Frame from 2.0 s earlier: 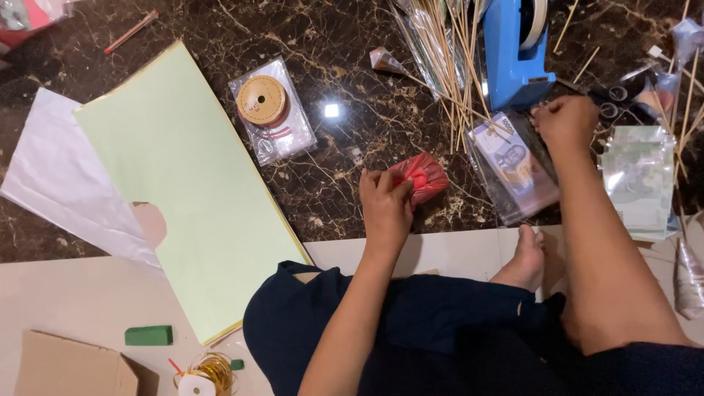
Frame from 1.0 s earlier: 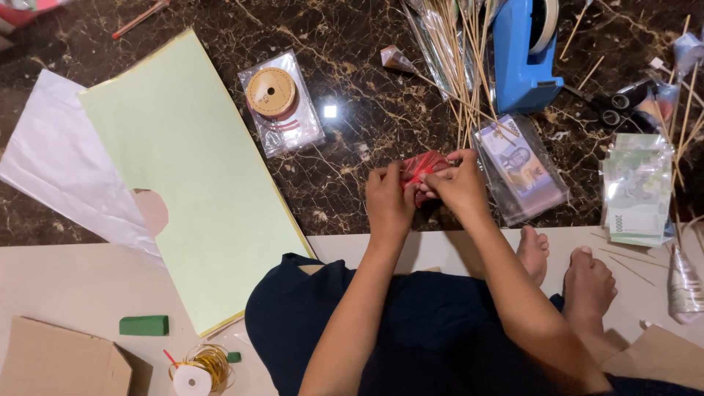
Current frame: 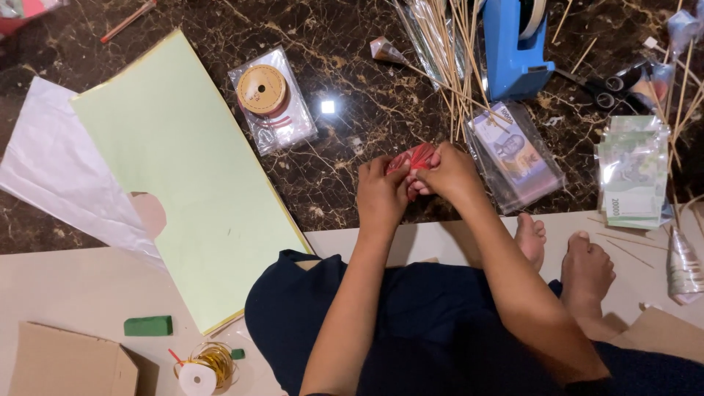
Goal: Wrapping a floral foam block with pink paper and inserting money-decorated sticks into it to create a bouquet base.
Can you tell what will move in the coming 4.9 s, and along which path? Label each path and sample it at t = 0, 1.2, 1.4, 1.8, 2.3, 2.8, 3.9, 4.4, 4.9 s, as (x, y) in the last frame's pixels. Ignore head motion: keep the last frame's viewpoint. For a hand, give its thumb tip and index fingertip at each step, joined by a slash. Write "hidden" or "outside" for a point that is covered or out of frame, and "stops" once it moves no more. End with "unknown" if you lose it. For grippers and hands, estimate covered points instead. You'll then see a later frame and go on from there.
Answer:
left hand: (411, 180)/(409, 165) (402, 187)/(376, 158) (401, 186)/(378, 158) (401, 185)/(379, 160) (400, 186)/(379, 160) (406, 177)/(390, 151) (399, 169)/(394, 163) (402, 163)/(374, 128) (383, 149)/(375, 139)
right hand: (414, 178)/(429, 172) (535, 50)/(542, 70) (535, 53)/(540, 57) (535, 81)/(536, 85) (540, 92)/(547, 104) (420, 175)/(417, 166) (412, 185)/(427, 178) (409, 186)/(424, 187) (528, 99)/(542, 97)

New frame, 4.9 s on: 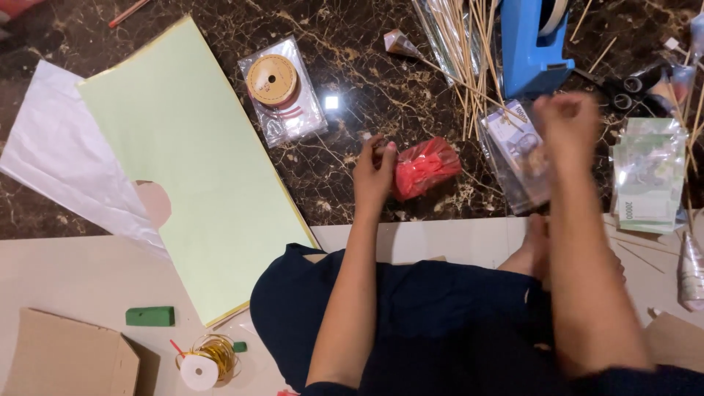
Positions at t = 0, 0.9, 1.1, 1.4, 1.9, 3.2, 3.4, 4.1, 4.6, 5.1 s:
left hand: (393, 146)/(384, 136) (394, 153)/(390, 143) (394, 149)/(391, 143) (394, 148)/(391, 143) (395, 148)/(392, 141) (405, 151)/(404, 150) (401, 150)/(400, 150) (405, 151)/(397, 138) (395, 152)/(400, 145) (387, 166)/(385, 157)
right hand: (541, 100)/(556, 99) (558, 75)/(565, 70) (551, 86)/(552, 90) (538, 96)/(542, 89) (559, 105)/(561, 97) (415, 172)/(434, 150) (408, 170)/(431, 157) (412, 172)/(426, 167) (420, 196)/(427, 185) (459, 199)/(466, 195)

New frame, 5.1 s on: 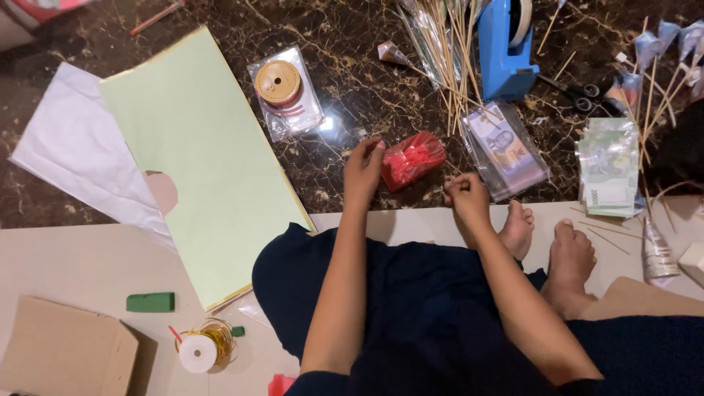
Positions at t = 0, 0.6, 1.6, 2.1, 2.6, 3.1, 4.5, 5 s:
foam block wrapped in pink paper: (412, 160) (415, 165) (435, 166) (446, 159) (430, 165) (433, 164) (426, 160) (425, 160)
stick with banknote cone: (422, 74) (422, 74) (422, 74) (422, 74) (422, 74) (423, 77) (444, 48) (447, 46)
left hand: (383, 144)/(380, 139) (400, 200)/(372, 176) (427, 188)/(418, 147) (439, 186)/(423, 145) (423, 203)/(405, 179) (411, 208)/(396, 192) (434, 171)/(407, 141) (434, 172)/(407, 142)
right hand: (447, 185)/(452, 182) (444, 190)/(450, 185) (457, 178)/(457, 174) (459, 152)/(461, 134) (440, 165)/(440, 154) (480, 119)/(483, 110) (426, 137)/(430, 132) (426, 136)/(432, 132)

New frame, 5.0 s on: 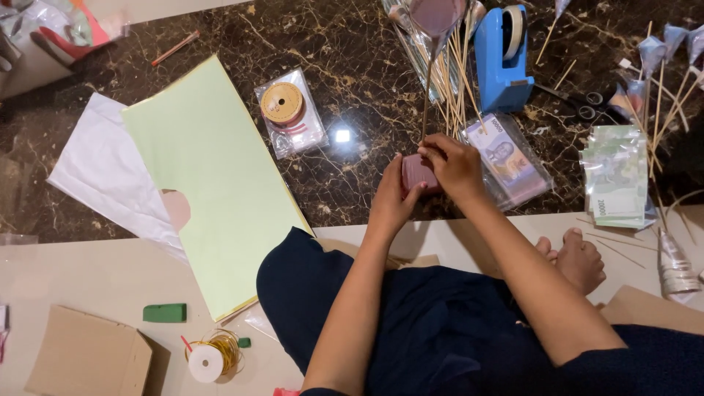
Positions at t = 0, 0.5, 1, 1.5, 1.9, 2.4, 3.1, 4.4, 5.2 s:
stick with banknote cone: (431, 64) (428, 85) (397, 89) stops
stick with banknote cone: hidden hidden (464, 64) (486, 48) (449, 64) (443, 63) (438, 61) (435, 60) (433, 63)
left hand: (426, 184)/(400, 156) (426, 184)/(400, 154) (426, 182)/(401, 154) (426, 184)/(400, 154) (427, 184)/(400, 153) (428, 183)/(401, 153) (428, 183)/(401, 153) (434, 137)/(420, 108) (427, 128)/(430, 121)
right hand: (419, 149)/(424, 145) (466, 155)/(465, 148) (454, 141)/(460, 134) (462, 133)/(471, 120) (428, 151)/(435, 143) (418, 150)/(425, 145) (416, 148)/(424, 144) (420, 152)/(419, 150) (424, 151)/(423, 148)

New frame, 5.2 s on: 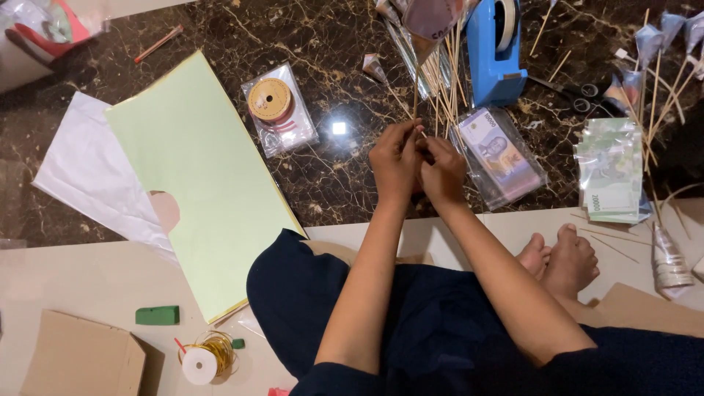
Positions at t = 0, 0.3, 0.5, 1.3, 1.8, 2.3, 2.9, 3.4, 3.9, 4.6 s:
stick with banknote cone: hidden hidden hidden hidden hidden hidden (484, 23) (497, 36) (506, 49) (495, 44)
left hand: (416, 128)/(420, 121) (418, 129)/(422, 122) (417, 130)/(421, 123) (431, 196)/(401, 139) (418, 195)/(410, 147) (420, 195)/(409, 147) (430, 190)/(412, 144) (413, 159)/(415, 148) (419, 160)/(414, 147) (422, 162)/(415, 149)
right hand: (415, 151)/(414, 147) (416, 151)/(415, 150) (416, 151)/(415, 151) (440, 153)/(437, 145) (438, 145)/(442, 136) (434, 133)/(439, 121) (458, 139)/(457, 121) (431, 140)/(435, 137) (429, 142)/(432, 143) (426, 144)/(432, 143)

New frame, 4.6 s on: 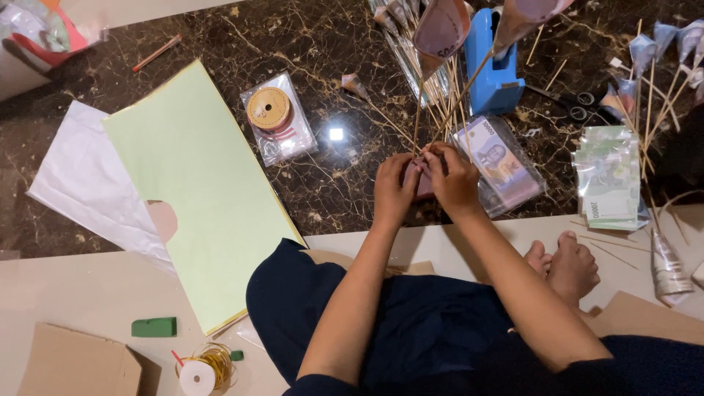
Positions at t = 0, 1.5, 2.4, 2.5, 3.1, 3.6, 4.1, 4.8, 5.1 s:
stick with banknote cone: (492, 55) (479, 66) (479, 66) (478, 68) (474, 70) (470, 74) stops
stick with banknote cone: hidden hidden hidden hidden hidden hidden (462, 91) (516, 93) (601, 52)
left hand: (421, 170)/(414, 158) (420, 170)/(415, 158) (419, 169)/(415, 157) (420, 169)/(415, 157) (419, 169)/(414, 158) (422, 170)/(415, 157) (421, 168)/(414, 157) (420, 169)/(413, 155) (407, 163)/(384, 143)
right hand: (425, 152)/(430, 152) (424, 158)/(429, 157) (422, 154)/(427, 157) (423, 155)/(427, 158) (423, 156)/(427, 156) (468, 154)/(479, 142) (471, 171)/(479, 165) (479, 154)/(481, 146) (466, 182)/(467, 172)

